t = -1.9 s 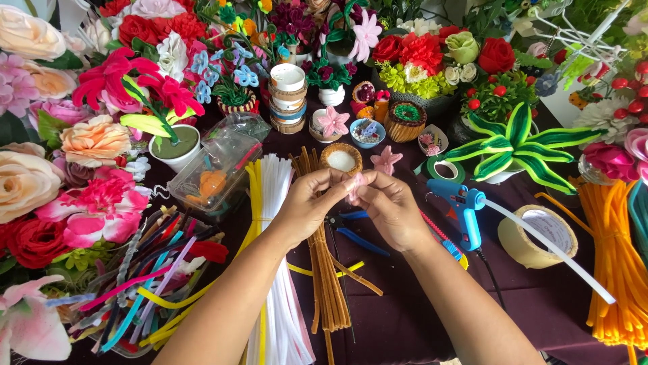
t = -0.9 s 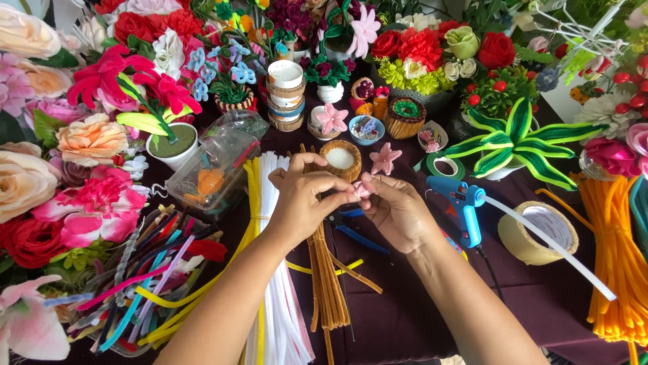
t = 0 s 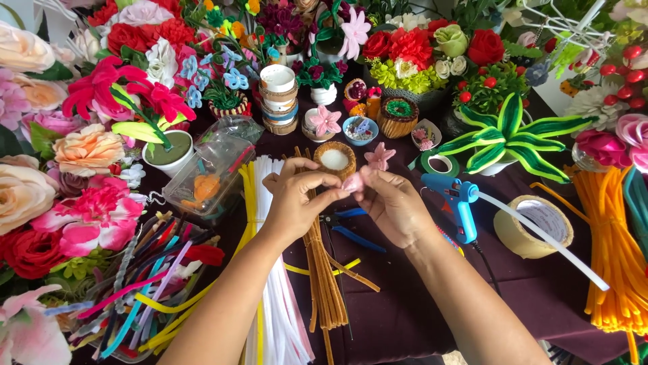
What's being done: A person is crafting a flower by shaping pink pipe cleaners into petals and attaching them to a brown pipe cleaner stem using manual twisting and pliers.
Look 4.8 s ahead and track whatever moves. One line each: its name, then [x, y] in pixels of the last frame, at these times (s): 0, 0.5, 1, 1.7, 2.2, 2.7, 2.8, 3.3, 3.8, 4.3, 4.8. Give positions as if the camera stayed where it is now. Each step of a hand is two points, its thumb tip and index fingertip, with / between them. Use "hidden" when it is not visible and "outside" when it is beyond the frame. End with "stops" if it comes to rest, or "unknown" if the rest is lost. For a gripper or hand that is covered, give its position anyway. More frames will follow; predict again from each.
small pink pipe cleaner petal piece: [353, 182] [341, 168] [337, 173] [333, 169] [334, 168] [337, 170] [332, 164] [340, 169] [353, 188] [358, 190] [350, 179]
left hand: [341, 190]/[336, 191] [349, 182]/[347, 182] [339, 174]/[343, 181] [336, 172]/[342, 169] [334, 171]/[342, 170] [340, 173]/[346, 171] [335, 173]/[339, 168] [350, 184]/[347, 180] [345, 190]/[343, 190] [350, 194]/[350, 198] [346, 184]/[342, 179]
right hand: [361, 169]/[357, 181] [339, 183]/[336, 180] [339, 186]/[335, 188] [337, 184]/[334, 183] [340, 184]/[336, 182] [340, 185]/[338, 186] [348, 176]/[341, 174] [332, 186]/[333, 188] [350, 177]/[350, 188] [357, 177]/[363, 195] [350, 178]/[345, 180]

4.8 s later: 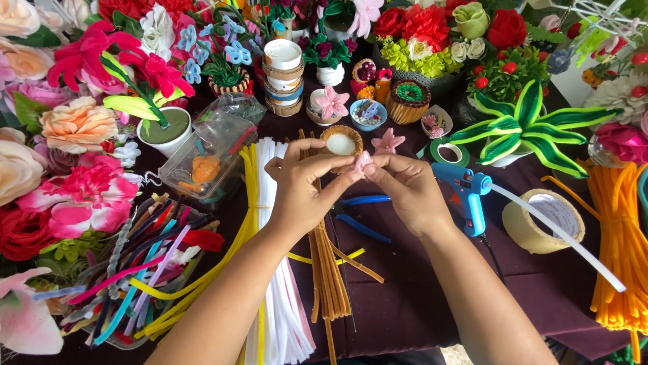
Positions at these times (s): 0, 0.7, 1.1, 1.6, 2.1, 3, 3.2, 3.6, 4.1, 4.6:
small pink pipe cleaner petal piece: [361, 165] [355, 174] [357, 167] [355, 170] [357, 166] [355, 160] [355, 160] [345, 171] [339, 180] [352, 165]
left hand: [357, 171]/[353, 164] [361, 174]/[365, 173] [359, 168]/[363, 167] [356, 168]/[360, 168] [361, 177]/[359, 169] [354, 167]/[351, 164] [357, 168]/[351, 167] [348, 161]/[351, 156] [347, 167]/[342, 147] [327, 140]/[324, 125]
right hand: [361, 164]/[356, 166] [362, 173]/[354, 179] [353, 170]/[348, 173] [355, 174]/[348, 175] [369, 154]/[357, 162] [368, 158]/[362, 158] [344, 176]/[345, 161] [342, 177]/[339, 169] [339, 187]/[337, 185] [346, 177]/[344, 172]

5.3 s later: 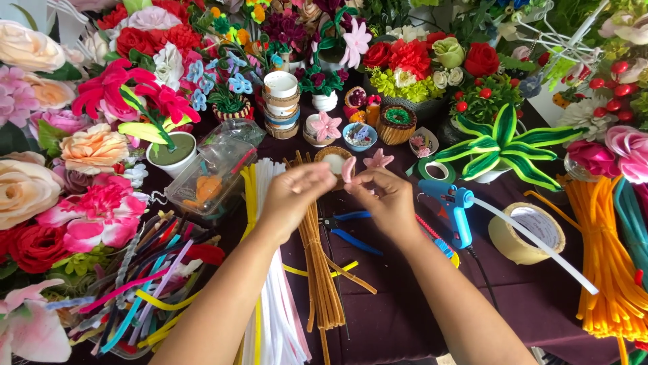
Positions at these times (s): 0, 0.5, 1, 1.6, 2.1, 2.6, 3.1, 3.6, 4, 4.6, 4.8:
small pink pipe cleaner petal piece: [349, 171] [345, 184] [342, 191] [337, 191] [339, 192] [341, 192] stops
left hand: [331, 176]/[330, 165] [339, 188]/[345, 181] [337, 193]/[342, 180] [336, 189]/[340, 180] [338, 189]/[341, 182] [337, 189]/[345, 183] [338, 189]/[345, 181] [340, 193]/[347, 187] [340, 192]/[346, 185] [344, 200]/[348, 200] [344, 198]/[350, 193]
right hand: [347, 186]/[350, 185] [344, 182]/[352, 171] [339, 187]/[342, 186] [335, 187]/[336, 186] [335, 188]/[334, 192] [336, 189]/[336, 188] [338, 189]/[337, 186] [339, 192]/[339, 190] [341, 191]/[340, 188] [340, 186]/[341, 185] [340, 183]/[344, 182]

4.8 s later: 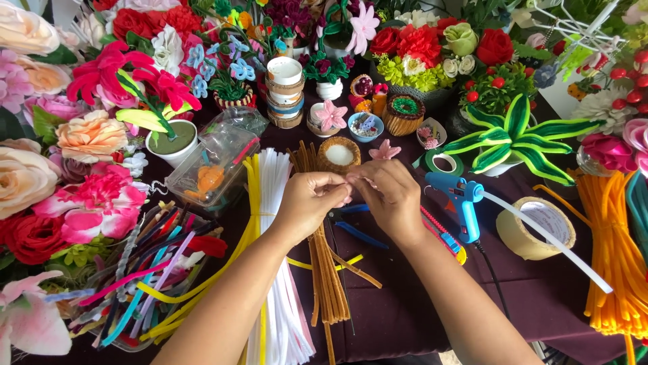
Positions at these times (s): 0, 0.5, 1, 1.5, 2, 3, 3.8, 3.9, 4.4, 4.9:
small pink pipe cleaner petal piece: [347, 189] [376, 188] stops
long pink pipe cleaner: hidden hidden [289, 295] [289, 295] [293, 316] [327, 191] [321, 139] [317, 140] [303, 142] [308, 142]
left hand: [350, 191]/[356, 185] [295, 142]/[294, 129] [286, 142]/[289, 133] [284, 146]/[287, 139] [284, 149]/[290, 143] [327, 172]/[339, 158] [325, 159]/[332, 144] [327, 160]/[331, 143] [317, 153]/[320, 141] [320, 154]/[325, 143]
right hand: [347, 175]/[351, 174] [402, 150]/[407, 161] [296, 273]/[290, 281] [301, 294]/[303, 305] [304, 337]/[301, 342] [313, 241]/[311, 233] [333, 194]/[334, 196] stops

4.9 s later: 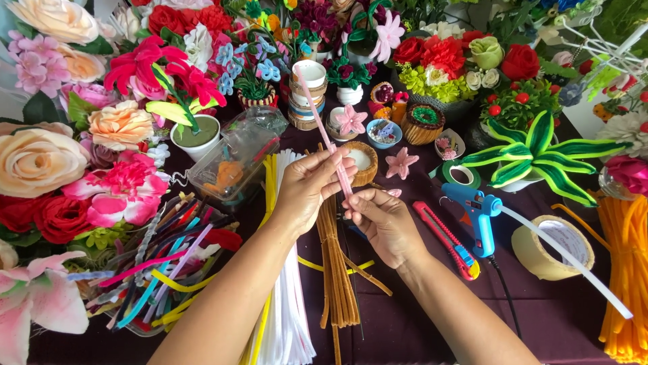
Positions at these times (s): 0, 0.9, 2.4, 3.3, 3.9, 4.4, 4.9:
long pink pipe cleaner: [328, 144] [370, 181] [353, 211] [346, 225] [344, 181] [337, 170] [326, 167]
left hand: [340, 156]/[345, 146] [371, 199]/[375, 194] [369, 189]/[375, 186] [365, 203]/[369, 209] [345, 156]/[349, 150] [332, 149]/[338, 142] [326, 152]/[329, 136]
right hand: [351, 198]/[350, 200] [384, 178]/[373, 171] [366, 191]/[369, 177] [370, 203]/[364, 194] [349, 206]/[337, 224] [348, 226]/[351, 196] [357, 231]/[366, 205]

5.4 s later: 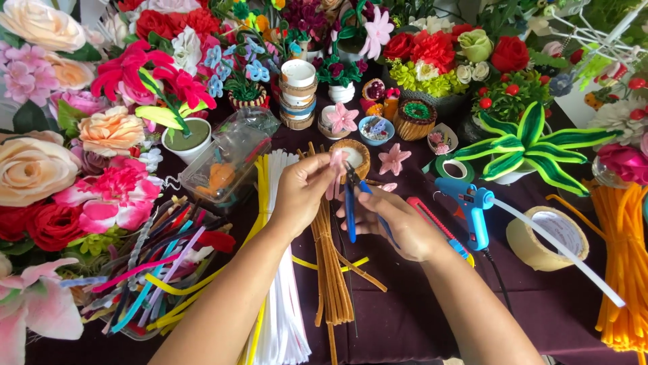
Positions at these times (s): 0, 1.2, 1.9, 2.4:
long pink pipe cleaner: [335, 172] [334, 170] [308, 156] [320, 164]
blue-handled pliers: [359, 203] [350, 200] [355, 205] [348, 210]
left hand: [338, 170]/[343, 157] [333, 168]/[343, 169] [301, 143]/[302, 130] [315, 152]/[317, 139]
right hand: [359, 191]/[347, 205] [338, 200]/[335, 192] [346, 216]/[351, 191] [340, 220]/[347, 185]

